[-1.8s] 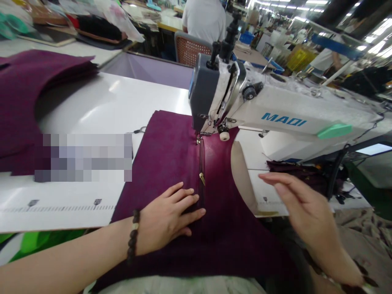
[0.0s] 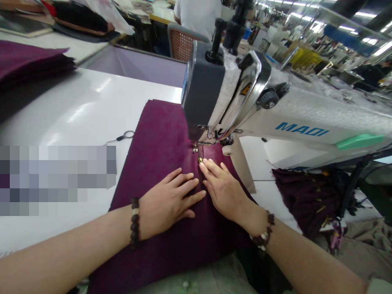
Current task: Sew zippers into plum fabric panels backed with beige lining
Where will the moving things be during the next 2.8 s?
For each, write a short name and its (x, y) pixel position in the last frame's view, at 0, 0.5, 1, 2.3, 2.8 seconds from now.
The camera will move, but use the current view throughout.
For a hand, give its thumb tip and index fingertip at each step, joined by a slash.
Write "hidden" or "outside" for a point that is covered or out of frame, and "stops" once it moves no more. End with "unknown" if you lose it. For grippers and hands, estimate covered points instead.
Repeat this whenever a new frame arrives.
plum fabric panel with zipper and beige lining: (190, 178) (186, 161) (184, 152) (184, 145) (183, 144)
left hand: (198, 213)/(206, 195) (194, 192)/(203, 179) (193, 183)/(200, 172) (197, 186)/(201, 169) (197, 182)/(201, 166)
right hand: (207, 180)/(199, 165) (205, 166)/(197, 152) (204, 158)/(198, 149) (202, 154)/(199, 153) (205, 152)/(199, 155)

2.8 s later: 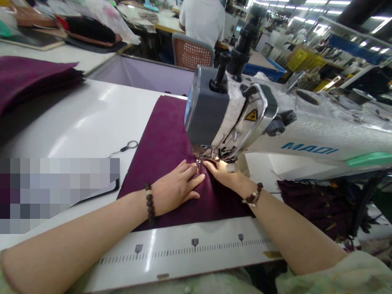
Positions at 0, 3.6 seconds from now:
plum fabric panel with zipper and beige lining: (186, 155) (240, 165)
left hand: (201, 195)/(204, 178) (196, 165)/(198, 166)

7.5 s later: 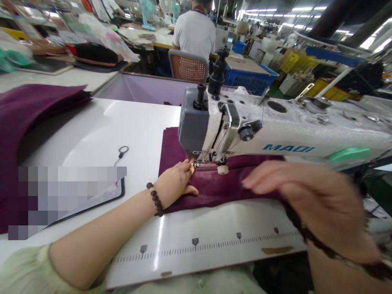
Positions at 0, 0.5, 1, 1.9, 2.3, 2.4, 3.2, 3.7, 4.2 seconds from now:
plum fabric panel with zipper and beige lining: (230, 176) (231, 176) (231, 177) (231, 177) (231, 176) (231, 176) (231, 174) (231, 175) (228, 207)
left hand: (196, 192)/(193, 170) (197, 192)/(194, 169) (197, 191)/(194, 169) (197, 191)/(194, 169) (198, 192)/(193, 169) (198, 192)/(194, 169) (198, 187)/(196, 167) (197, 185)/(196, 166) (190, 176)/(191, 168)

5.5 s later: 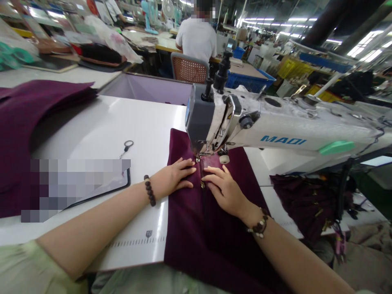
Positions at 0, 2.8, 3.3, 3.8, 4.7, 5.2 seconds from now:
plum fabric panel with zipper and beige lining: (209, 204) (206, 238) (206, 238) (208, 222) (210, 216) (211, 213)
right hand: (210, 185)/(201, 181) (224, 272)/(206, 264) (215, 274)/(199, 272) outside/(195, 259) (255, 180)/(253, 177) (247, 173)/(242, 167)

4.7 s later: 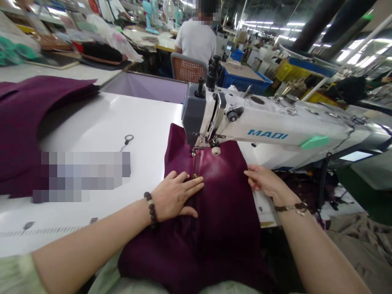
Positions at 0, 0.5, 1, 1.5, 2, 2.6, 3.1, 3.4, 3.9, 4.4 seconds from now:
plum fabric panel with zipper and beige lining: (203, 204) (204, 201) (205, 203) (203, 200) (201, 201) (201, 201) (201, 201) (200, 200) (200, 189) (199, 178)
left hand: (199, 217)/(204, 184) (198, 217)/(204, 184) (198, 216)/(204, 185) (201, 216)/(200, 186) (190, 214)/(194, 184) (192, 212)/(196, 187) (193, 213)/(196, 188) (193, 212)/(196, 187) (190, 200)/(195, 179) (190, 189)/(195, 170)
right hand: (245, 173)/(244, 171) (237, 166)/(234, 162) (236, 168)/(235, 174) (209, 182)/(201, 169) (205, 188)/(197, 178) (203, 190)/(196, 177) (204, 190)/(197, 178) (204, 189)/(198, 176) (202, 179)/(197, 167) (199, 169)/(197, 158)

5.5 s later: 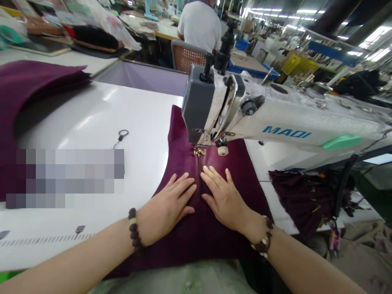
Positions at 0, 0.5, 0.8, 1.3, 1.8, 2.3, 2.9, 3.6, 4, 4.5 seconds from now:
plum fabric panel with zipper and beige lining: (203, 173) (201, 169) (200, 163) (199, 161) (199, 161) (198, 157) (197, 152) stops
left hand: (192, 207)/(197, 187) (194, 205)/(200, 190) (192, 194)/(199, 182) (196, 200)/(200, 179) (195, 201)/(199, 179) (194, 197)/(198, 174) (195, 182)/(198, 163) (195, 172)/(198, 159) (193, 172)/(198, 160) (192, 171)/(197, 158)

